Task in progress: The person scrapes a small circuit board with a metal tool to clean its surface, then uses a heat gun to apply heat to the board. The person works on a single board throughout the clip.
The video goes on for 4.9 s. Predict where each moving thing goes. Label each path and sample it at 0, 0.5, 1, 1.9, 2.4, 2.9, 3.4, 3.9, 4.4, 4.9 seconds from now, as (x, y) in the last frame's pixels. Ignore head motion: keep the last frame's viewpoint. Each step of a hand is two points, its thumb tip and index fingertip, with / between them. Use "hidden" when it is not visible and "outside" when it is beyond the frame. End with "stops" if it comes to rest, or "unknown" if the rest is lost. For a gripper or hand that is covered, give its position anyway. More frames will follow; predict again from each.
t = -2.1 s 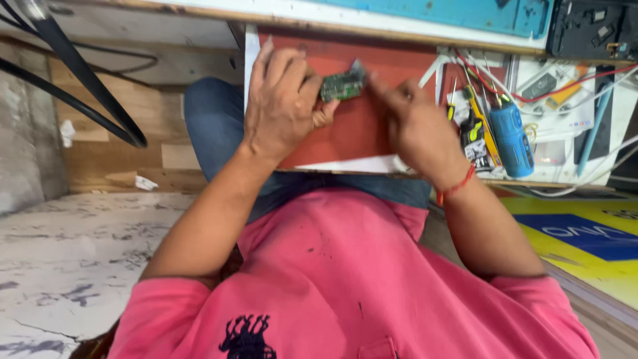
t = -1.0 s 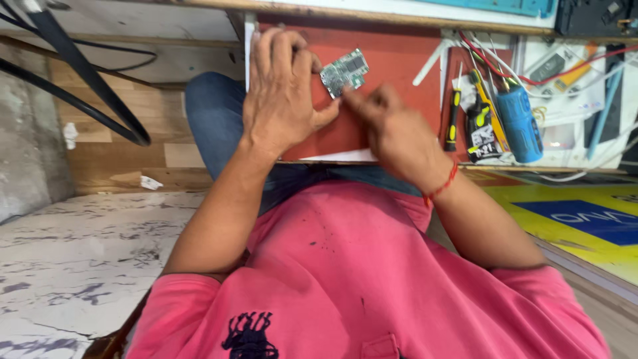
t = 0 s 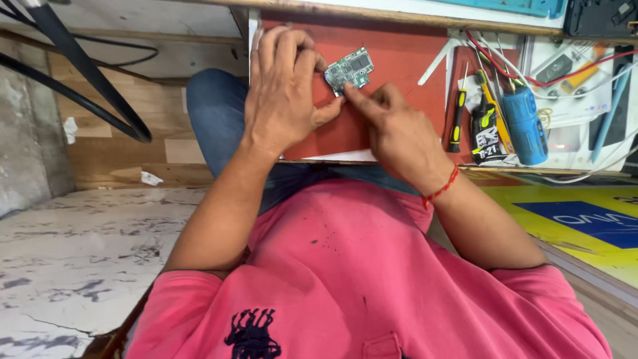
small green circuit board: (349, 71) (341, 71) (346, 66) (345, 63) (345, 63) (344, 65) (344, 68) (343, 67) (342, 62) (345, 86)
small dark cleaning brush: (341, 82) (352, 69) (338, 77) (343, 63) (337, 72) (334, 74) (335, 82) (338, 75) (341, 66) (349, 84)
right hand: (383, 111)/(356, 77) (385, 100)/(359, 59) (385, 105)/(357, 74) (376, 101)/(353, 67) (381, 98)/(353, 62) (375, 97)/(349, 61) (381, 105)/(353, 74) (374, 104)/(348, 72) (375, 101)/(355, 68) (375, 110)/(351, 73)

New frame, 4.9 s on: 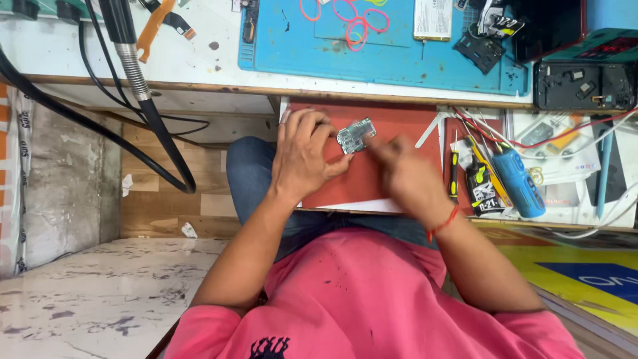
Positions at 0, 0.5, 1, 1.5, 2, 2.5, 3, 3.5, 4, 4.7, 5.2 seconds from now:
small dark cleaning brush: (360, 135) (369, 118) (369, 108) (364, 112) (356, 125) (351, 135) (352, 133) (362, 117) (362, 109) (341, 124) (345, 129)

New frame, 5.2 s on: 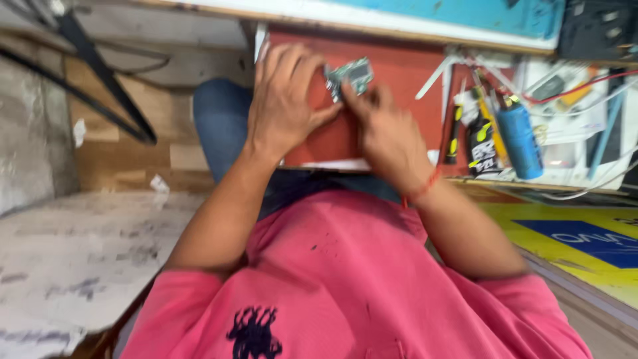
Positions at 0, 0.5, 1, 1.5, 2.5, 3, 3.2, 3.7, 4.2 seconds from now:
small green circuit board: (351, 78) (347, 78) (349, 74) (347, 75) (347, 66) (351, 81) (350, 79) (354, 83) (354, 91)
small dark cleaning brush: (336, 79) (340, 78) (343, 78) (361, 53) (343, 74) (346, 91) (356, 71) (346, 90) (343, 101)
left hand: (333, 103)/(318, 57) (333, 106)/(318, 62) (335, 97)/(318, 52) (336, 103)/(324, 73) (338, 95)/(323, 64) (341, 101)/(326, 57) (341, 109)/(327, 76) stops
right hand: (369, 116)/(344, 83) (371, 117)/(347, 81) (372, 109)/(347, 74) (387, 108)/(363, 76) (384, 100)/(359, 66) (385, 110)/(361, 78) (388, 122)/(363, 86) (389, 128)/(361, 94) (384, 124)/(359, 89)

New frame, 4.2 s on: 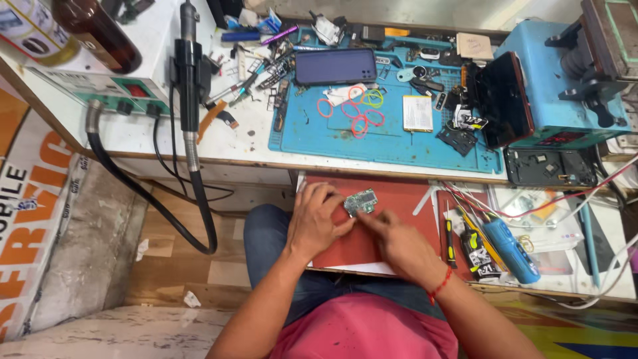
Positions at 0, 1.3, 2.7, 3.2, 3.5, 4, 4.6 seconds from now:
small green circuit board: (360, 202) (355, 193) (355, 194) (354, 186) (354, 182) (355, 185) (351, 189)
small dark cleaning brush: (353, 209) (364, 181) (361, 190) (360, 190) (355, 190) (350, 197) (360, 177)
left hand: (352, 218)/(341, 195) (349, 210)/(340, 190) stops
right hand: (385, 227)/(365, 201) (386, 217)/(366, 193) (381, 211)/(364, 186) (382, 214)/(365, 188) (381, 212)/(365, 189) (379, 216)/(365, 195) (382, 214)/(362, 189)

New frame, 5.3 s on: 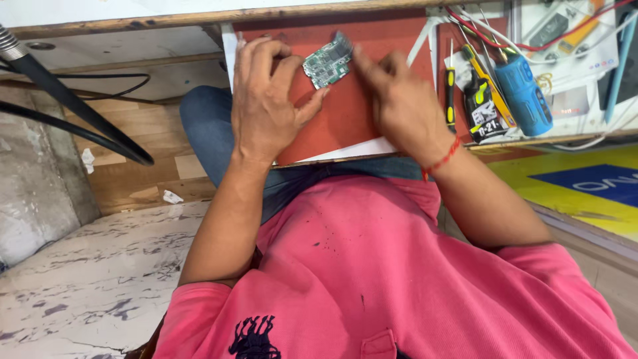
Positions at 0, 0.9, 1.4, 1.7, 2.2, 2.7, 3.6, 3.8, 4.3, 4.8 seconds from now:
small dark cleaning brush: (344, 44) (322, 70) (345, 45) (341, 47) (337, 42) (331, 57) (333, 35) (326, 43) (335, 39) (339, 38)
left hand: (322, 93)/(300, 65) (261, 65)/(255, 37) (272, 74)/(275, 44) (288, 75)/(285, 44) (322, 97)/(309, 58) (322, 95)/(305, 60) (321, 95)/(302, 58) (321, 94)/(301, 56) (322, 95)/(299, 61) (316, 97)/(300, 63)
right hand: (374, 101)/(346, 66) (363, 102)/(340, 75) (368, 89)/(351, 59) (365, 93)/(348, 65) (366, 95)/(343, 65) (373, 99)/(343, 69) (364, 90)/(334, 59) (362, 92)/(336, 64) (376, 95)/(346, 62) (379, 90)/(352, 56)

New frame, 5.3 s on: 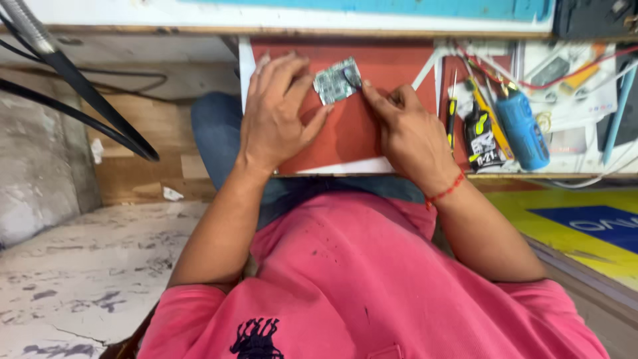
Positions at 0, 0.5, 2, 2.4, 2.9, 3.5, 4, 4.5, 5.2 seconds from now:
small dark cleaning brush: (353, 79) (342, 65) (334, 80) (341, 64) (330, 86) (342, 69) (341, 60) (328, 83) (328, 85)
right hand: (382, 107)/(357, 73) (372, 111)/(347, 81) (379, 117)/(350, 85) (380, 109)/(352, 77) (374, 107)/(346, 76) (372, 113)/(346, 83) (373, 111)/(345, 78) (370, 112)/(343, 83) (372, 113)/(344, 85)

